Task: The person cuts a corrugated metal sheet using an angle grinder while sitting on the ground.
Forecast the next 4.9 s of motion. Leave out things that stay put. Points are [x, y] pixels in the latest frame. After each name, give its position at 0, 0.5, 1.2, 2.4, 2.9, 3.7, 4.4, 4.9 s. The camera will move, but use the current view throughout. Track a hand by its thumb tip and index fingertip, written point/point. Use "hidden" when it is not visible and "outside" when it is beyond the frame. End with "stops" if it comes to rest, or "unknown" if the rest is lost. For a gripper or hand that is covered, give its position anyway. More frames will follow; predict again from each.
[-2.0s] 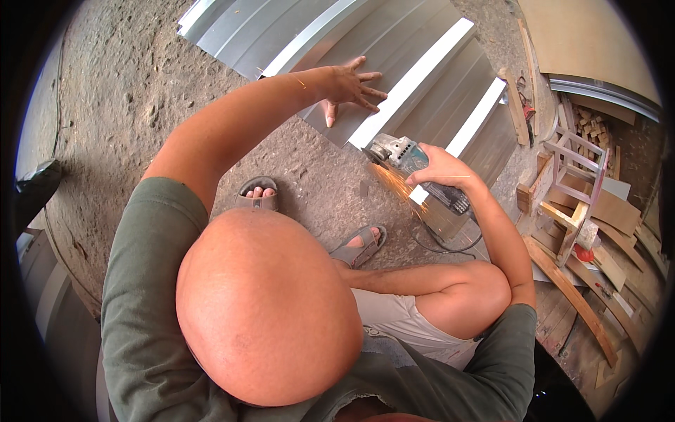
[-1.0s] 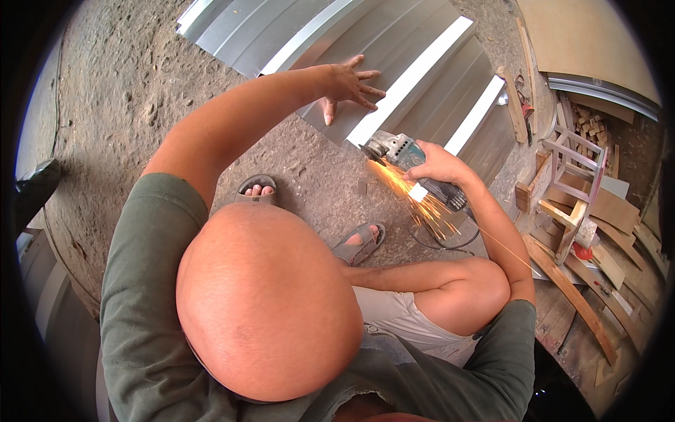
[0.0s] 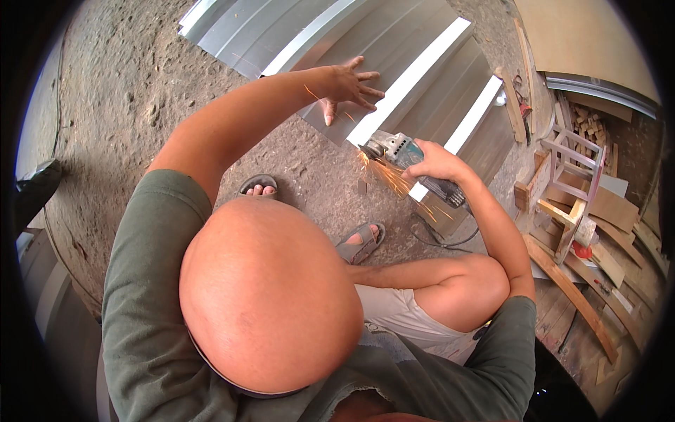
right hand: [406, 176]/[409, 152] [404, 175]/[407, 149] [402, 173]/[405, 148] [396, 169]/[402, 147] [392, 166]/[399, 144] [400, 172]/[405, 149] [407, 180]/[412, 158] [409, 181]/[412, 159]

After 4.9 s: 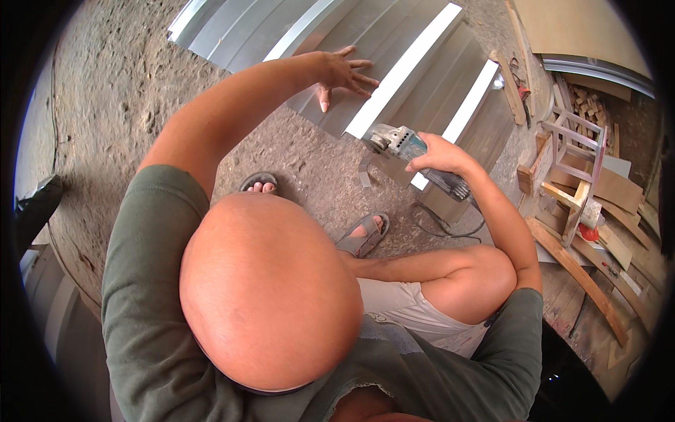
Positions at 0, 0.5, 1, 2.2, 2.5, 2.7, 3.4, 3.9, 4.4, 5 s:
corded angle grinder: [418, 154] [420, 157] [420, 156] [417, 158] [417, 157] [418, 158] [443, 183] [430, 215] [427, 209] [408, 201]
left hand: [312, 114]/[367, 98] [312, 115]/[369, 99] [313, 115]/[368, 98] [313, 115]/[367, 97] [312, 117]/[366, 97] [315, 115]/[369, 99] [323, 124]/[375, 97] [346, 137]/[379, 119] [380, 139]/[411, 111] [346, 134]/[382, 106]
right hand: [410, 170]/[412, 147] [413, 172]/[415, 150] [411, 171]/[412, 150] [410, 172]/[413, 149] [409, 172]/[412, 151] [411, 172]/[414, 151] [436, 190]/[434, 170] [431, 214]/[424, 209] [427, 205]/[420, 202] [405, 195]/[399, 196]

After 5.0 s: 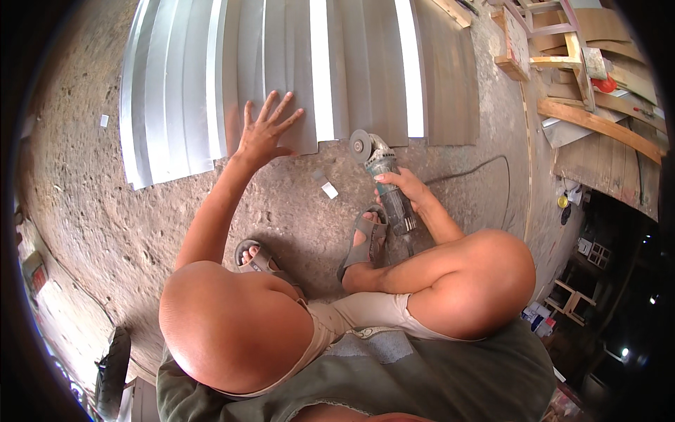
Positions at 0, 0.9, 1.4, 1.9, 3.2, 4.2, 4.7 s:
corded angle grinder: [387, 179] [384, 177] [384, 177] [393, 156] [358, 90] [285, 108] [275, 113]
right hand: [379, 177]/[378, 179] [377, 176]/[376, 177] [377, 178]/[377, 178] [383, 155]/[384, 151] [353, 107]/[350, 87] [282, 130]/[279, 108] [276, 132]/[274, 114]

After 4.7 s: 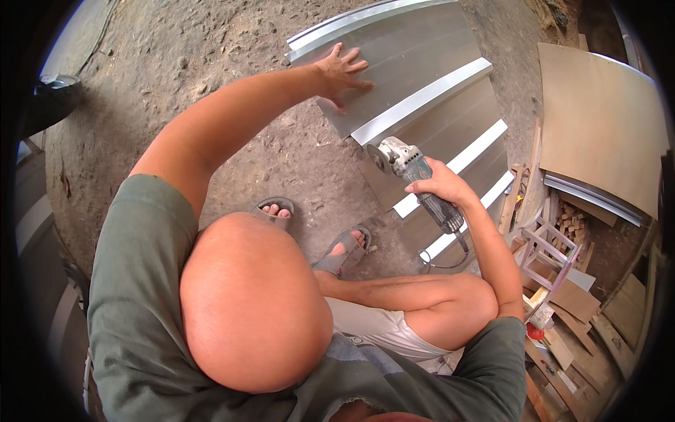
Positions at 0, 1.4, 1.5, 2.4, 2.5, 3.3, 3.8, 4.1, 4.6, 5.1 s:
corded angle grinder: [418, 177] [416, 180] [416, 179] [415, 178] [415, 178] [414, 177] [413, 173] [412, 172] [410, 168] [406, 162]
right hand: [410, 188]/[410, 172] [408, 189]/[408, 170] [408, 188]/[408, 169] [407, 188]/[407, 169] [407, 187]/[407, 169] [405, 185]/[406, 168] [403, 183]/[404, 167] [403, 181]/[404, 165] [401, 176]/[404, 164] [395, 169]/[400, 157]

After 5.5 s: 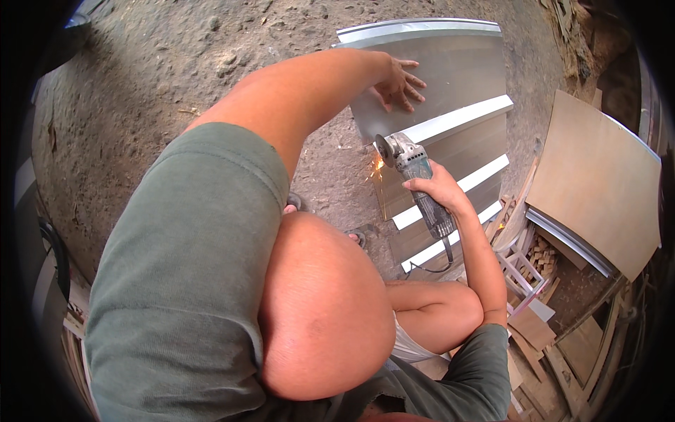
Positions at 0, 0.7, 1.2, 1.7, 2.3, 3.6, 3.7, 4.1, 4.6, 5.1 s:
corded angle grinder: [419, 178] [416, 176] [418, 175] [419, 177] [421, 188] [418, 199] [418, 199] [417, 199] [421, 202] [433, 235]
right hand: [408, 183]/[413, 172] [406, 182]/[411, 172] [406, 179]/[413, 173] [408, 183]/[413, 172] [411, 194]/[414, 181] [406, 205]/[409, 192] [406, 205]/[409, 192] [406, 205]/[409, 193] [410, 207]/[411, 193] [424, 238]/[425, 224]

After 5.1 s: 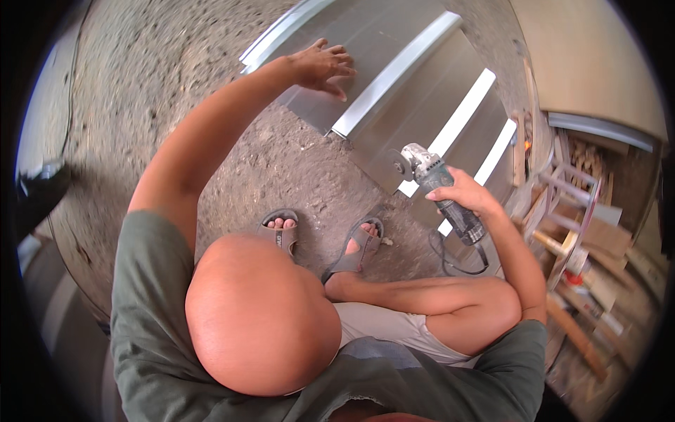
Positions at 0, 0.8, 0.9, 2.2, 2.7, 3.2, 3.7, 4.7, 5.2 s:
corded angle grinder: [441, 188] [440, 244] [431, 242] [373, 211] [372, 209] [371, 209] [376, 213] [392, 229] [380, 221]
left hand: [337, 103]/[359, 78] [361, 130]/[402, 101] [364, 133]/[402, 106] [376, 130]/[387, 125] [374, 131]/[385, 126] unknown
right hand: [431, 195]/[430, 181] [441, 242]/[435, 235] [434, 239]/[427, 232] [372, 201]/[364, 200] [369, 199]/[362, 199] [369, 200]/[362, 200] [374, 208]/[368, 206] [387, 226]/[387, 221] [373, 214]/[375, 212]

